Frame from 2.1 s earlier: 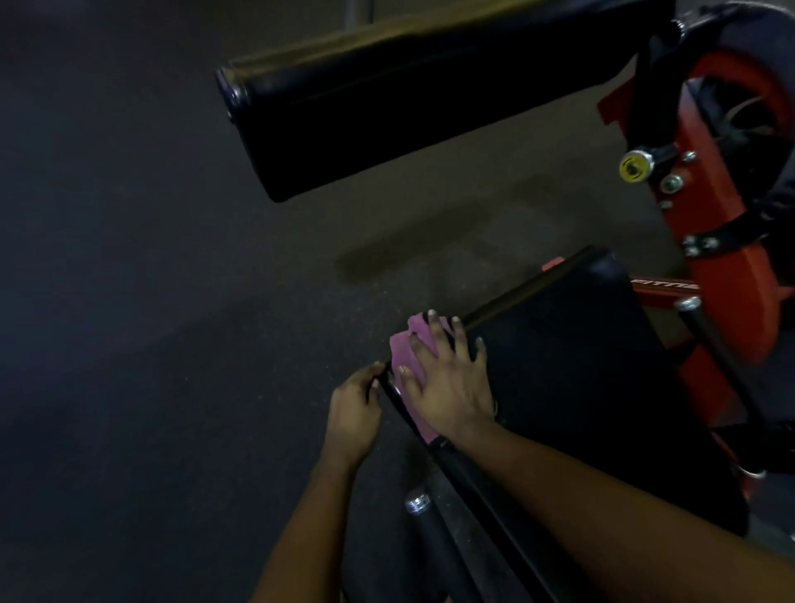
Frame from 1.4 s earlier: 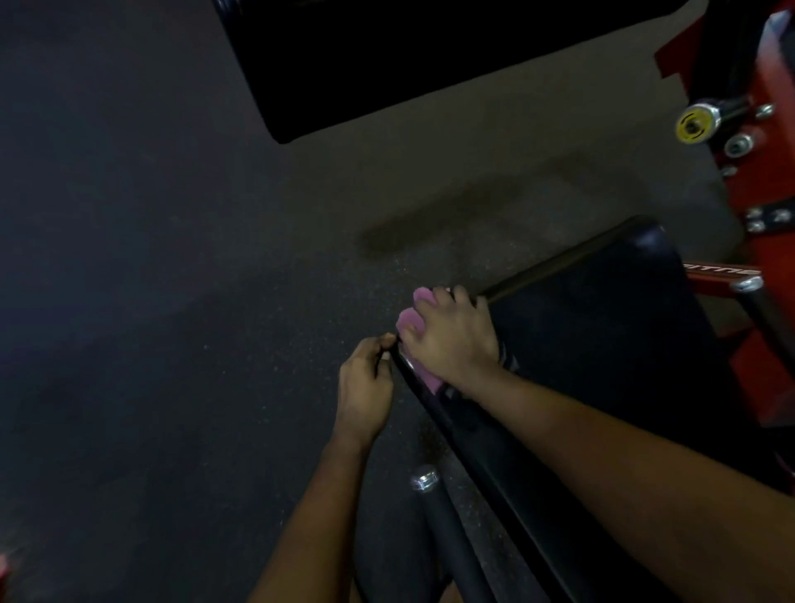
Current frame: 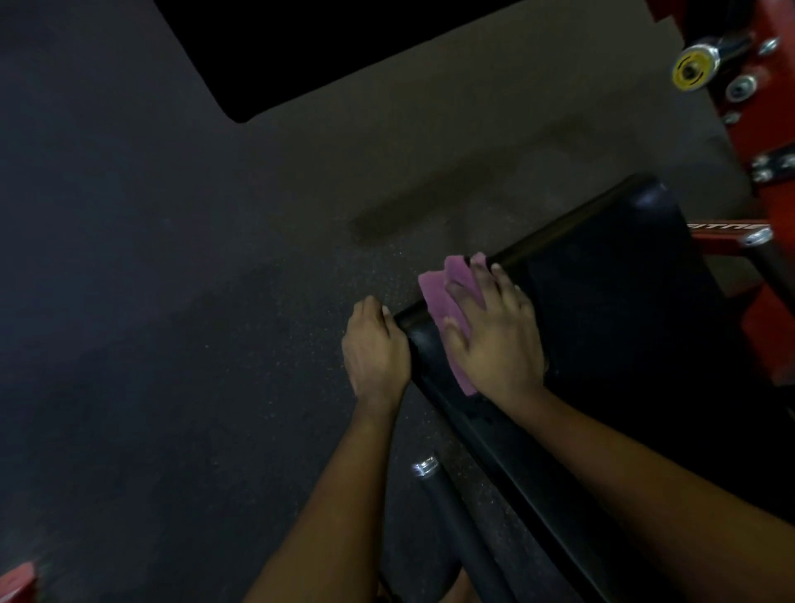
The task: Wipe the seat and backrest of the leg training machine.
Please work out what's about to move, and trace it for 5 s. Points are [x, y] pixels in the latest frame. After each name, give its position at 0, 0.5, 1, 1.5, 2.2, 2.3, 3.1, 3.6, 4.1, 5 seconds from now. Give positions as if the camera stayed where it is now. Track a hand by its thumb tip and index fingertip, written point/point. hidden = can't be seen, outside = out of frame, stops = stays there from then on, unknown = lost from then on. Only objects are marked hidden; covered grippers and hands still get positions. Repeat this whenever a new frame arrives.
pink cleaning cloth: [457, 316] [490, 280] [519, 258] [547, 254] [580, 232] [595, 217] [587, 209] [602, 198] [640, 219] [677, 227]
left hand: [380, 310]/[388, 321] [402, 282]/[414, 311] [402, 282]/[413, 311] [403, 283]/[407, 301] [455, 256]/[451, 288] [455, 257]/[451, 296] [459, 260]/[453, 289] [458, 260]/[454, 286] [461, 258]/[460, 290] [465, 261]/[462, 290]
right hand: [451, 322]/[457, 285] [471, 277]/[481, 251] [507, 253]/[516, 232] [542, 252]/[547, 227] [576, 233]/[581, 209] [589, 218]/[597, 198] [581, 198]/[588, 191] [598, 192]/[600, 186] [626, 226]/[659, 195] [668, 224]/[698, 199]

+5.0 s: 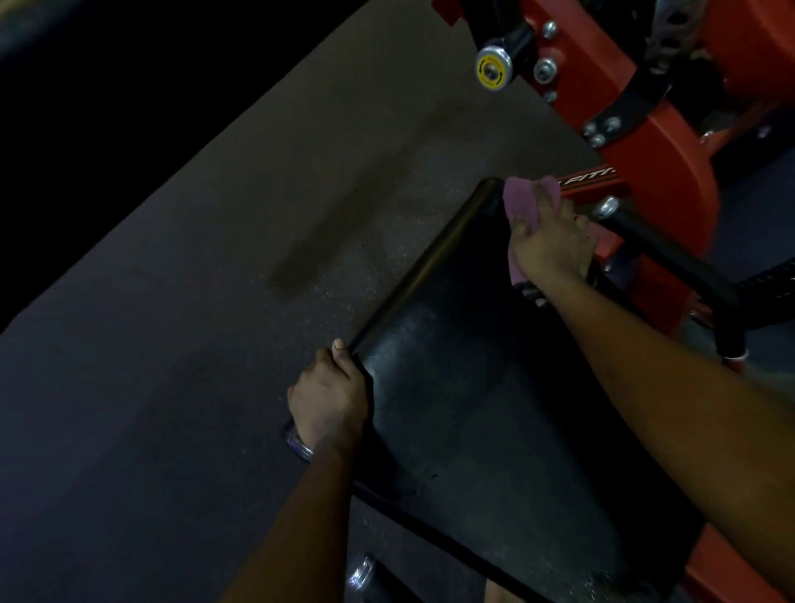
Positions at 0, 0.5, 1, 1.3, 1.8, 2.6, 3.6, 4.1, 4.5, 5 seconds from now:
pink cleaning cloth: [533, 224] [523, 234] [423, 262] [462, 221] [436, 251] [399, 456] [362, 469] [493, 545] [409, 508] [471, 399]
left hand: [336, 342]/[346, 369] [336, 341]/[347, 361] [333, 342]/[342, 361] [333, 341]/[342, 362] [325, 347]/[322, 358] [283, 433]/[277, 440] [289, 439]/[281, 448] [290, 456]/[288, 460] [328, 401]/[327, 402] [347, 386]/[340, 376]
right hand: [522, 226]/[541, 191] [510, 233]/[530, 201] [404, 261]/[406, 245] [438, 211]/[452, 206] [423, 245]/[431, 228] [389, 483]/[389, 437] [344, 488]/[330, 452] [470, 561]/[483, 514] [379, 521]/[383, 476] [456, 396]/[462, 358]

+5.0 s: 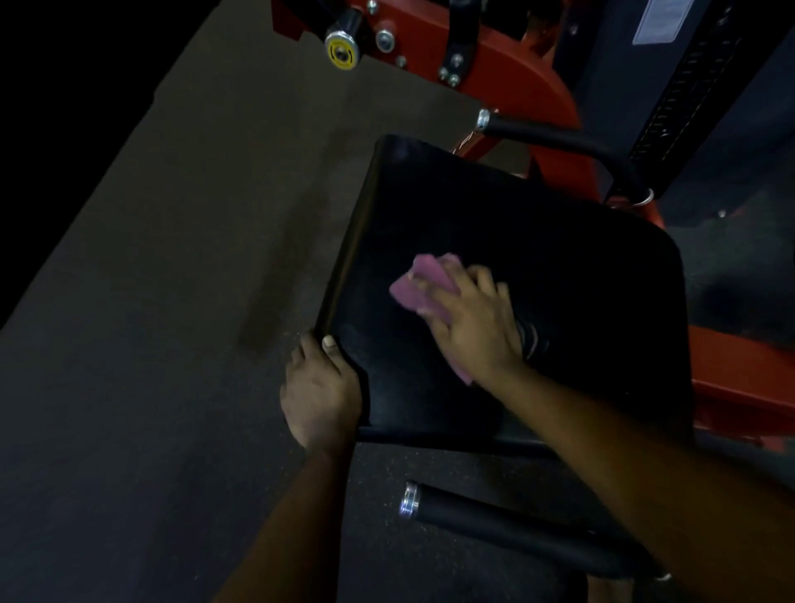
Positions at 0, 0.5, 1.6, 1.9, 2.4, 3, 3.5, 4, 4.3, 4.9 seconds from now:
pink cleaning cloth: [441, 305] [422, 343] [443, 153] [418, 221] [543, 185] [516, 185] [536, 297] [527, 338] [525, 342] [528, 425]
left hand: [325, 339]/[319, 342] [314, 332]/[316, 340] [344, 241]/[354, 255] [344, 240]/[354, 254] [345, 237]/[353, 254] [350, 236]/[355, 255] [349, 238]/[341, 258] [444, 402]/[443, 434] [461, 416]/[444, 439] [456, 429]/[438, 420]
right hand: [427, 307]/[417, 274] [415, 371]/[397, 329] [430, 153]/[434, 133] [409, 244]/[396, 208] [532, 184]/[539, 164] [504, 195]/[512, 169] [517, 312]/[528, 276] [507, 354]/[516, 317] [510, 358]/[516, 325] [522, 448]/[507, 397]

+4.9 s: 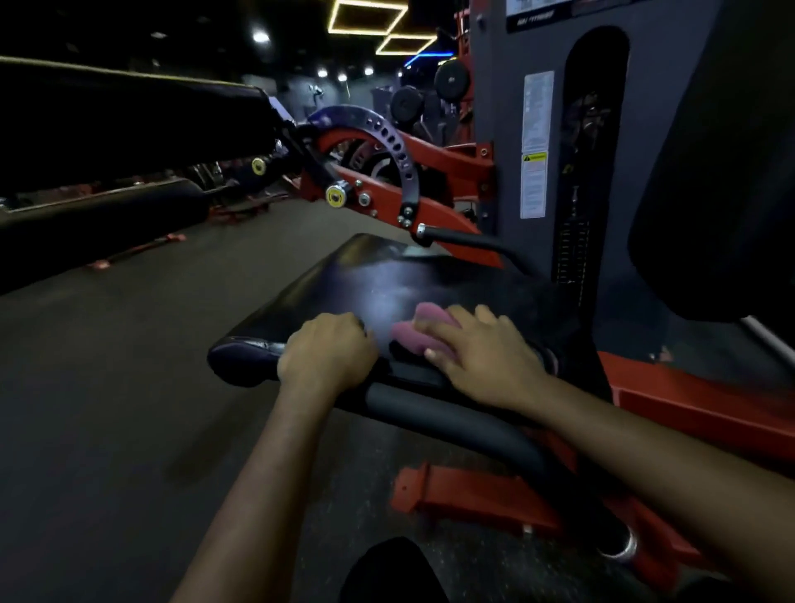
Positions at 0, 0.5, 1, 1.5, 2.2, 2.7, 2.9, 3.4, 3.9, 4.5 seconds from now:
pink cleaning cloth: [435, 336] [449, 329] [481, 310] [430, 346] [541, 320] [516, 266] [449, 267] [503, 259] [551, 283] [549, 327]
left hand: [367, 327]/[356, 342] [362, 323]/[355, 336] [375, 324]/[364, 343] [354, 308]/[351, 327] [447, 296]/[439, 303] [441, 297]/[435, 302] [431, 293]/[427, 298] [421, 289]/[417, 295] [440, 303]/[433, 309] [451, 312]/[448, 316]
right hand: [427, 346]/[418, 320] [445, 345]/[434, 320] [473, 307]/[469, 297] [433, 374]/[408, 344] [534, 321]/[527, 296] [503, 267]/[504, 261] [445, 279]/[435, 268] [487, 262]/[488, 257] [546, 297]/[543, 280] [545, 340]/[536, 319]

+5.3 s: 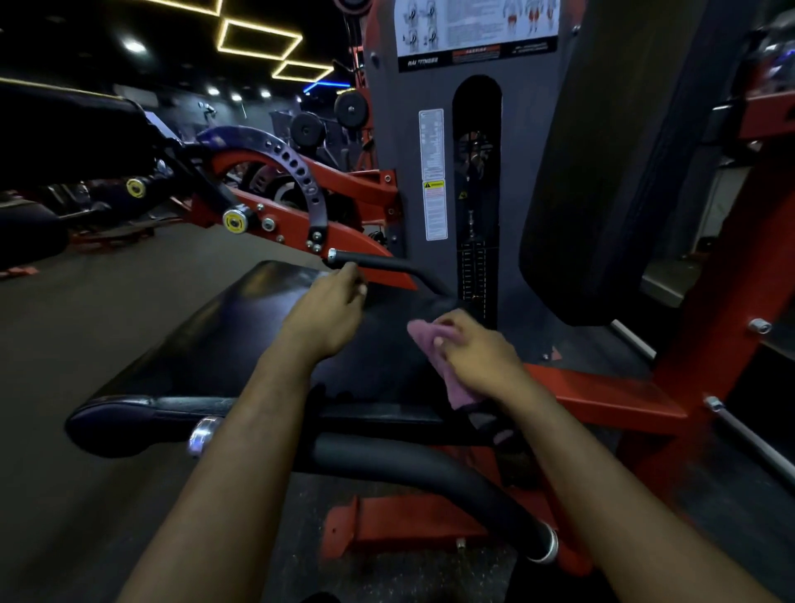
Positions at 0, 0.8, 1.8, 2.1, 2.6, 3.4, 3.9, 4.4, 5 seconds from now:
pink cleaning cloth: [447, 361] [424, 355] [432, 353] [462, 364] [470, 350] [371, 296] [477, 362] [511, 383] [506, 386]
left hand: [358, 285]/[361, 290] [406, 277]/[379, 289] [362, 286]/[351, 300] [372, 321]/[355, 332] [374, 328]/[357, 340] [349, 296]/[339, 312] [378, 328]/[362, 342] [403, 338]/[384, 351] [413, 327]/[394, 337]
right hand: [440, 338]/[433, 329] [430, 316]/[442, 290] [394, 350]/[399, 316] [440, 382]/[434, 340] [448, 360]/[454, 323] [371, 306]/[355, 290] [463, 383]/[460, 338] [491, 375]/[519, 350] [497, 362]/[504, 351]

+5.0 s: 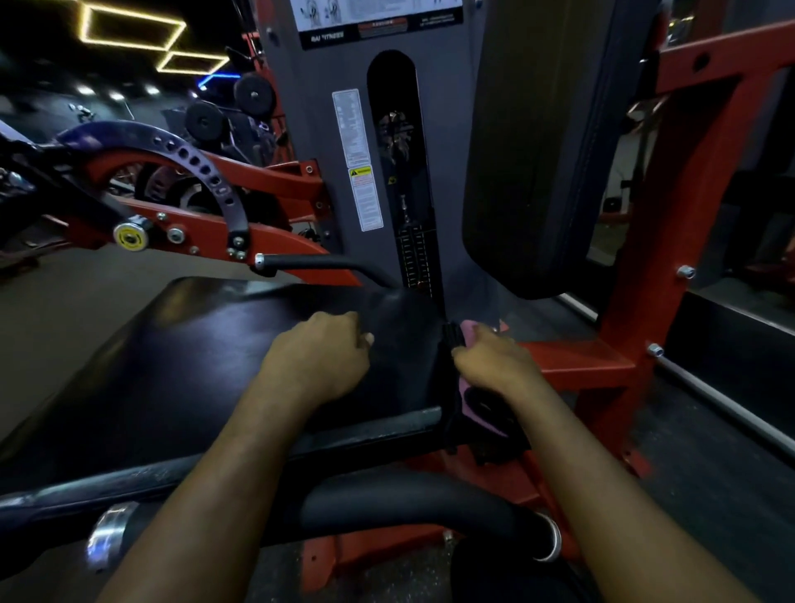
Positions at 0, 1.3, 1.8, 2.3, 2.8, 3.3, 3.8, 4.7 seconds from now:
pink cleaning cloth: [475, 373] [370, 281] [247, 279] [181, 272] [128, 310] [138, 307] [126, 317] outside
left hand: [368, 331]/[349, 345] [282, 319]/[266, 335] [241, 316]/[235, 335] [200, 317]/[191, 339] [174, 330]/[162, 353] [61, 338]/[54, 367] outside outside
right hand: [462, 350]/[465, 337] [348, 282]/[355, 296] [228, 269]/[231, 271] [167, 270]/[170, 271] [125, 318]/[129, 329] [55, 368]/[69, 362] [57, 381]/[62, 366] [5, 561]/outside

